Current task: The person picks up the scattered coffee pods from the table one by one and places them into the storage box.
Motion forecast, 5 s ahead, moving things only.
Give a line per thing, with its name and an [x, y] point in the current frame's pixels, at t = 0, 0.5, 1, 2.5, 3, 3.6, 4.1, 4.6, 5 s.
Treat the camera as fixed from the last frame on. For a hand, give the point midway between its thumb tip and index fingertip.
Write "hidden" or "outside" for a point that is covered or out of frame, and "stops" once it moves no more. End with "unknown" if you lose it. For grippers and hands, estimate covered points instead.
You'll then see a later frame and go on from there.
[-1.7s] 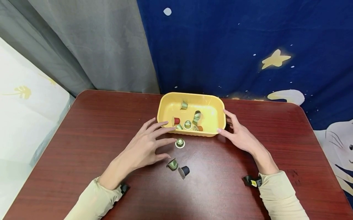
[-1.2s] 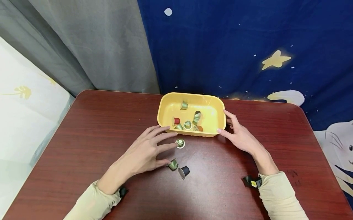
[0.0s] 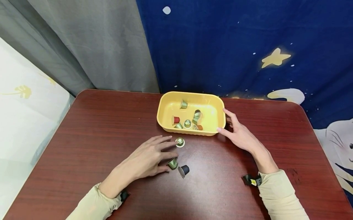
green coffee pod: [173, 164] [173, 166] [173, 168] [171, 168] [172, 162] [172, 153] [172, 145] [174, 134] [176, 127]
left hand: [171, 164] [170, 165] [171, 168] [170, 170] [170, 162] [171, 152] [171, 144] [172, 133] [174, 127]

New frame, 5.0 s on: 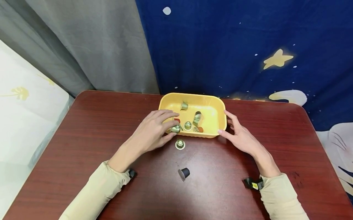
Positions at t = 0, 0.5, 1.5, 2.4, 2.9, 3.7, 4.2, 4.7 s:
green coffee pod: [176, 130] [175, 122] [172, 115] [175, 115] stops
left hand: [174, 129] [173, 122] [170, 116] [172, 115] [172, 115] [173, 116] [173, 121] [177, 131]

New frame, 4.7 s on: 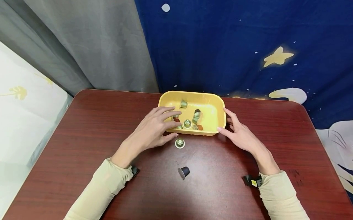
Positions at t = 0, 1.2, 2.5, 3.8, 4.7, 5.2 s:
green coffee pod: [180, 142] [180, 142] [180, 143] [181, 144] [183, 138] [184, 134]
left hand: [176, 130] [173, 138] [177, 140] [178, 144] [180, 139] [181, 135]

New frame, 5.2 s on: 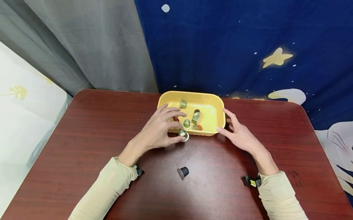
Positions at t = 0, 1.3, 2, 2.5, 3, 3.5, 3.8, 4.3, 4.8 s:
green coffee pod: [184, 134] [180, 115] [182, 112] [183, 114] [183, 115] [184, 114] [185, 115] [181, 117] [181, 117]
left hand: [180, 135] [177, 116] [180, 112] [181, 113] [181, 114] [181, 113] [181, 113] [180, 114] [181, 116]

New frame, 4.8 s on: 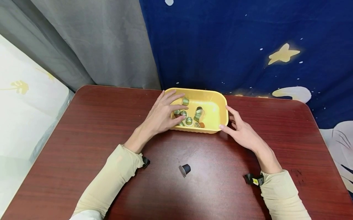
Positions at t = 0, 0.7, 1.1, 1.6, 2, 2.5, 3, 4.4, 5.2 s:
left hand: [183, 113] [186, 125] [186, 131] [185, 138] [186, 147] [186, 154] [187, 161] [187, 170] [185, 171]

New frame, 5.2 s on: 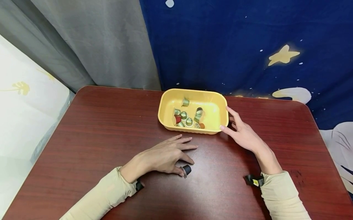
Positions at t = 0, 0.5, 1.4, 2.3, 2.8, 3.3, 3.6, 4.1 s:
black coffee pod: [186, 170] [186, 170] [190, 171] [194, 163] [192, 157] [187, 144] [183, 139] [178, 127]
left hand: [185, 171] [185, 173] [188, 173] [193, 165] [191, 158] [186, 145] [183, 139] [178, 129]

